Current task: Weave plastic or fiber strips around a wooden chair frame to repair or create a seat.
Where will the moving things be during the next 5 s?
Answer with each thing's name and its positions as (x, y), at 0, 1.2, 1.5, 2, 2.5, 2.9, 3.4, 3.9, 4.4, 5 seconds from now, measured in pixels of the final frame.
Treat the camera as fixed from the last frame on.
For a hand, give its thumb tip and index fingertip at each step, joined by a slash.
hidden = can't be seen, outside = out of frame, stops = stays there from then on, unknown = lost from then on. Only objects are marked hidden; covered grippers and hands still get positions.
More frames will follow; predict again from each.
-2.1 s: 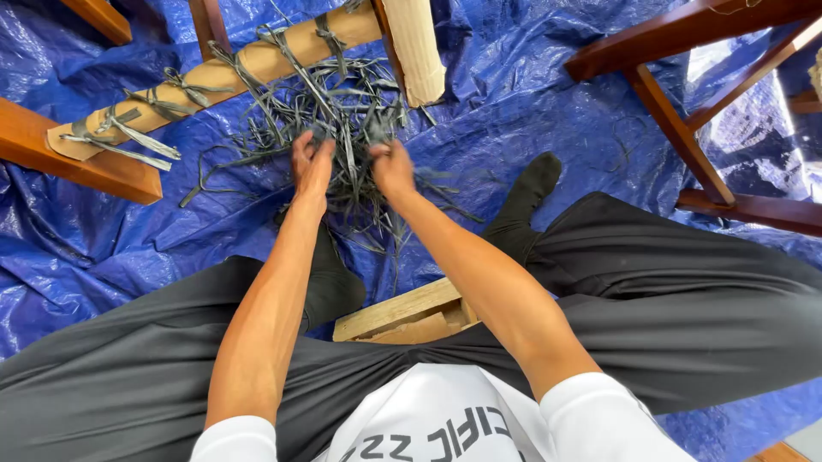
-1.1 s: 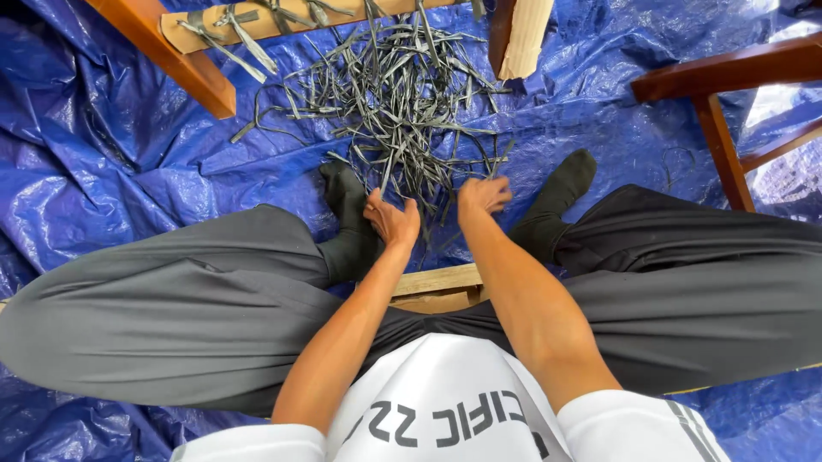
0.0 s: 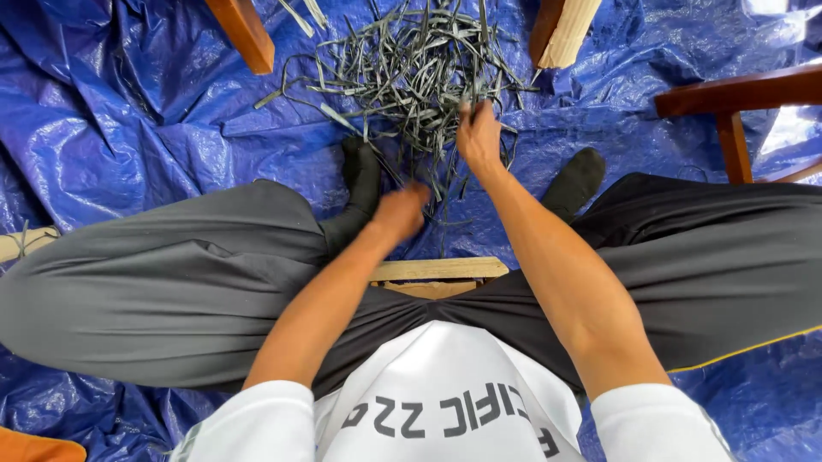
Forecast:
loose pile of gray plastic strips: (417, 74) (417, 74) (417, 74) (417, 74) (417, 74) (417, 74) (413, 84) (408, 60) (399, 64) (399, 64)
bundle of gray plastic strips: (473, 98) (469, 25) outside (450, 34) (435, 27) (436, 19) outside outside outside outside
left hand: (412, 209)/(421, 199) (455, 91)/(467, 96) (448, 97)/(440, 94) outside (440, 32)/outside (432, 4)/outside (460, 203)/(452, 190) (378, 69)/(371, 34) (469, 164)/(469, 158) (463, 157)/(469, 134)
right hand: (464, 101)/(474, 110) (466, 46)/(429, 62) (469, 5)/(457, 56) (440, 49)/(416, 105) (429, 51)/(419, 110) (443, 24)/(449, 50) outside/(524, 3) outside outside/(541, 13) outside/(586, 12)

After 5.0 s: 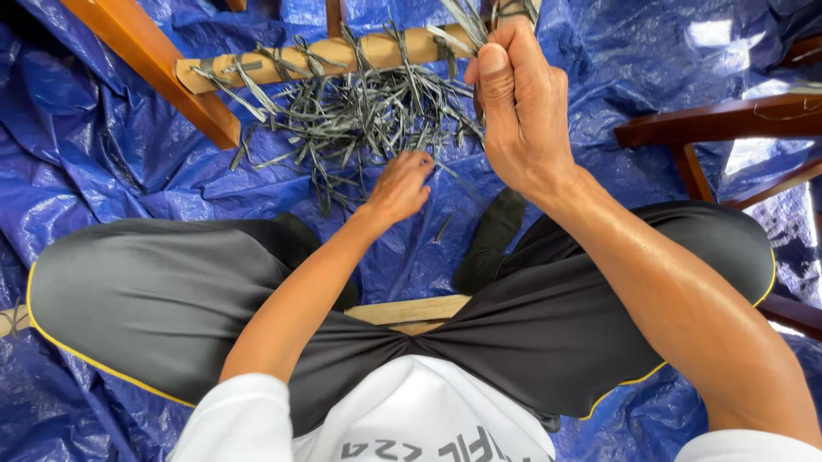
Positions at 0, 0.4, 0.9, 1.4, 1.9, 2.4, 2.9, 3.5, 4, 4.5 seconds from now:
bundle of gray plastic strips: (475, 36) (471, 55) (454, 75) (450, 58) (404, 86) (437, 51) (454, 52) (440, 55) (408, 79) (392, 94)
left hand: (428, 189)/(431, 168) (403, 148)/(408, 126) (417, 189)/(427, 170) (400, 181)/(414, 169) (377, 71)/(378, 63) (380, 50)/(393, 63) (392, 193)/(388, 186) (379, 139)/(382, 144) (357, 145)/(364, 132) (371, 93)/(363, 82)
right hand: (483, 50)/(484, 78) (471, 52)/(463, 78) (457, 64)/(442, 77) (448, 51)/(432, 46) (411, 85)/(394, 99) (428, 71)/(419, 95) (448, 68)/(439, 97) (427, 68)/(422, 98) (403, 85)/(389, 101) (389, 96)/(373, 110)

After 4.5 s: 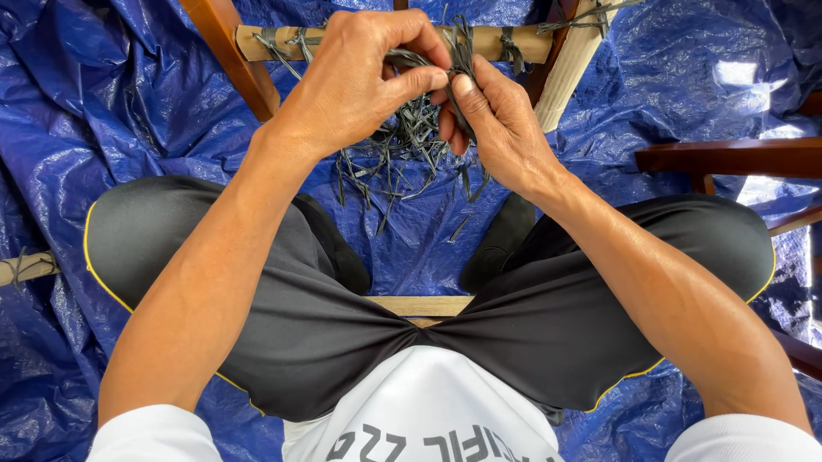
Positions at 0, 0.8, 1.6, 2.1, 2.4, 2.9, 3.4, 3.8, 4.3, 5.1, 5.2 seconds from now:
bundle of gray plastic strips: (462, 77) (477, 54) (521, 61) (519, 61) (522, 59) (513, 112) (560, 70) (570, 64) (594, 42) (536, 69) (524, 73)
left hand: (444, 73)/(439, 62) (442, 20)/(439, 9) (400, 154)/(410, 146) (396, 161)/(404, 157) (443, 149)/(442, 150) (476, 120)/(473, 104) (442, 166)/(448, 160) (428, 176)/(436, 179) (402, 132)/(410, 119) (420, 140)/(429, 132) (418, 136)/(429, 127)
right hand: (460, 79)/(438, 92) (472, 69)/(453, 78) (494, 70)/(501, 64) (489, 72)/(495, 55) (498, 58)/(502, 85) (518, 52)/(479, 85) (569, 18)/(525, 42) (586, 8)/(546, 39) (585, 26)/(554, 70) (511, 58)/(519, 110) (502, 65)/(508, 120)

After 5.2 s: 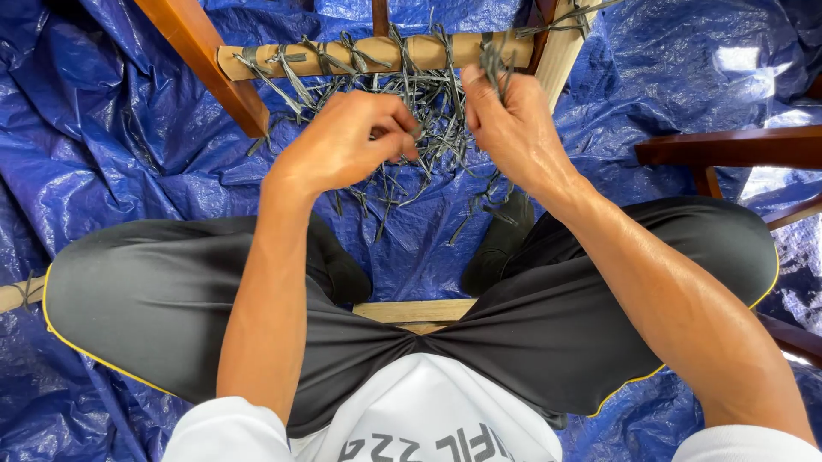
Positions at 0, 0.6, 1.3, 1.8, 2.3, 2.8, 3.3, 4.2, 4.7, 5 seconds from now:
bundle of gray plastic strips: (496, 71) (511, 79) (507, 82) (548, 78) (556, 91) (521, 81) (444, 132) (468, 109) (480, 92) (482, 92)
left hand: (396, 139)/(407, 129) (454, 128)/(447, 134) (464, 154)/(459, 159) (386, 154)/(390, 138) (414, 153)/(402, 132) (398, 166)/(400, 150) (387, 120)/(386, 90) (387, 80)/(385, 70) (444, 93)/(444, 72) (438, 100)/(438, 61)
right hand: (472, 64)/(484, 119) (493, 48)/(451, 62) (463, 72)/(465, 87) (538, 49)/(519, 98) (531, 76)/(519, 113) (487, 64)/(505, 119) (413, 139)/(407, 150) (442, 110)/(435, 107) (459, 85)/(431, 95) (460, 84)/(456, 122)

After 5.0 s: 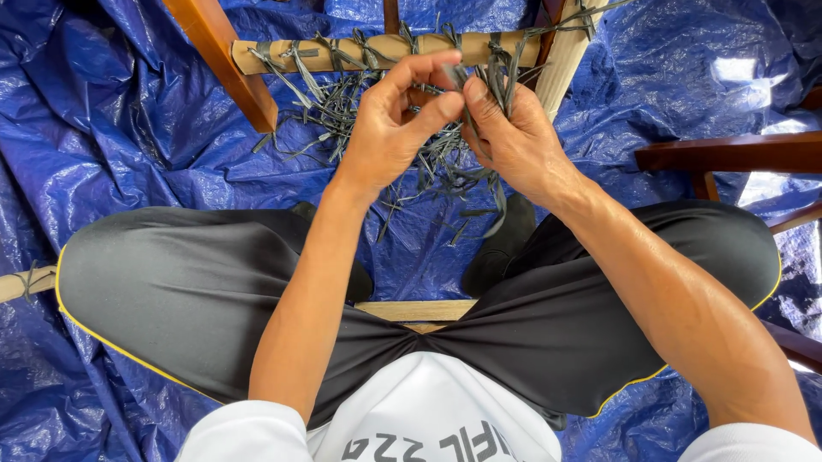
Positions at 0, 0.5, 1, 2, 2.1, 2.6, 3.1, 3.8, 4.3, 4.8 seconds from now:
bundle of gray plastic strips: (497, 92) (506, 85) (505, 87) (533, 76) (531, 76) (523, 74) (500, 110) (527, 85) (515, 84) (523, 78)
left hand: (453, 99)/(454, 61) (450, 125)/(453, 119) (490, 138)/(485, 138) (369, 164)/(363, 159) (370, 169)/(359, 157) (378, 139)/(384, 134) (406, 154)/(415, 152) (394, 54)/(390, 45) outside/(362, 12) outside
right hand: (476, 84)/(470, 122) (484, 68)/(479, 119) (486, 73)/(478, 111) (516, 62)/(501, 101) (508, 65)/(497, 106) (491, 68)/(493, 86) (477, 78)/(462, 58) (499, 66)/(486, 85) (481, 72)/(477, 89) (499, 63)/(493, 70)

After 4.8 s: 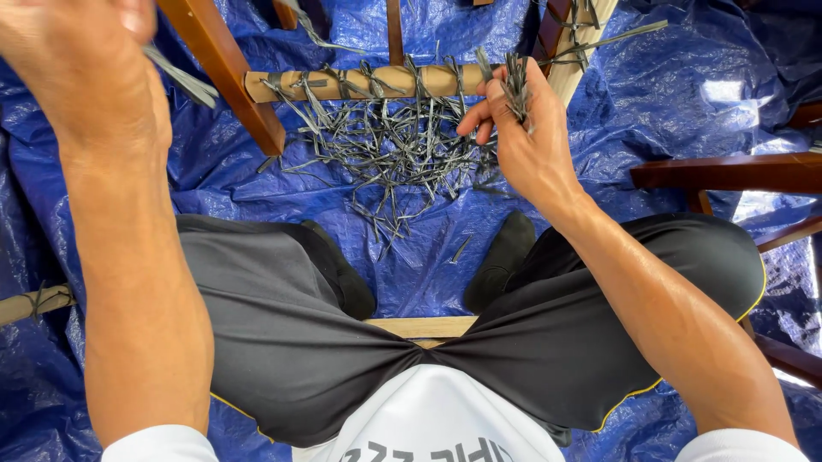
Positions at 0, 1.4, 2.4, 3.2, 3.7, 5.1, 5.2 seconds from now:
bundle of gray plastic strips: (516, 92) (463, 133) (473, 132) (498, 111) (512, 105) (508, 116) (520, 113)
left hand: outside/(128, 6) (425, 88)/(421, 81) (450, 112)/(441, 108) (427, 101)/(423, 82) (427, 98)/(422, 89) (456, 185)/(464, 193) (462, 210)/(465, 214)
right hand: (493, 78)/(488, 85) (435, 138)/(430, 163) (439, 141)/(445, 129) (451, 112)/(460, 115) (487, 83)/(470, 93) (510, 66)/(464, 75) (525, 56)/(477, 65)

